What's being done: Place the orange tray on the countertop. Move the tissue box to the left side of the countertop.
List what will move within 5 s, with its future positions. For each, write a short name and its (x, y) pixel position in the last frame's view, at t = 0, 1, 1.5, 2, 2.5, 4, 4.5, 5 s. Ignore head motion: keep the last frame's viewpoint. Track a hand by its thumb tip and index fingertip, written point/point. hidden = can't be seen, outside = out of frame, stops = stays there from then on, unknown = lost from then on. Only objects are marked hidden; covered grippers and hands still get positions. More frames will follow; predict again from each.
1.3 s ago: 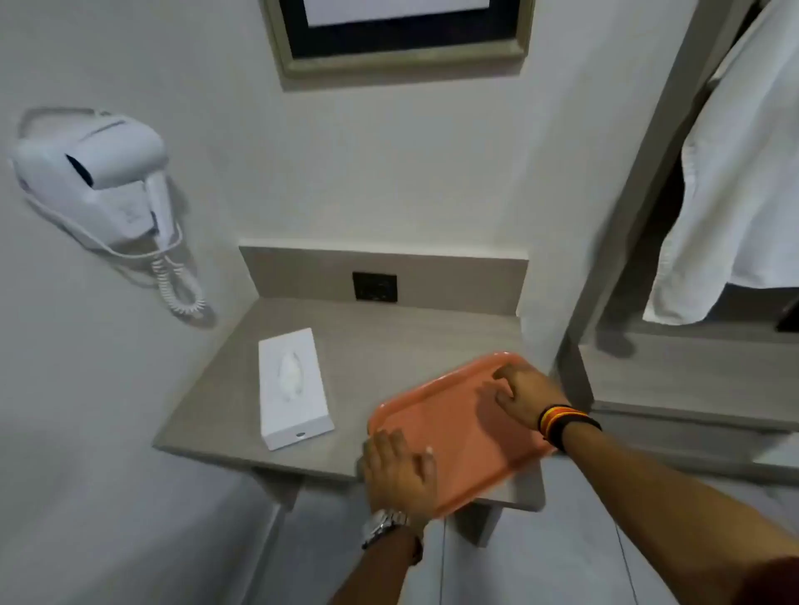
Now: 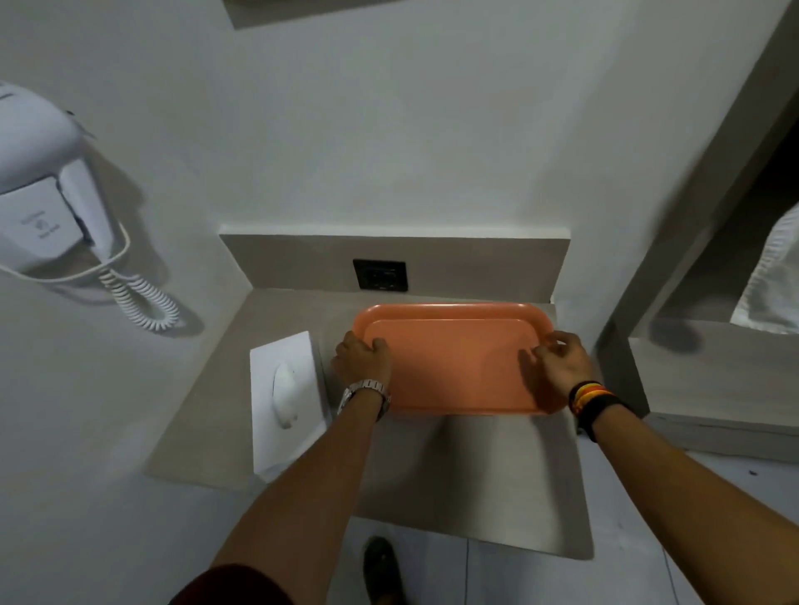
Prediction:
orange plastic tray: (457, 358) (417, 344) (413, 343) (411, 335) stops
white tissue box: (287, 399) (287, 399) (287, 399) (287, 399) (287, 399) (237, 354) (226, 354) (237, 325)
left hand: (375, 341)/(357, 339) (363, 329)/(333, 318) (391, 403)/(376, 369) (395, 405)/(374, 373) (333, 384)/(317, 352) (197, 360)/(208, 349) (219, 423)/(209, 392) (241, 384)/(221, 354)
right hand: (536, 347)/(552, 335) (468, 341)/(492, 334) (420, 415)/(440, 377) (415, 408)/(440, 372) (376, 396)/(382, 374) (223, 358)/(252, 356) (257, 423)/(277, 392) (257, 426)/(279, 395)

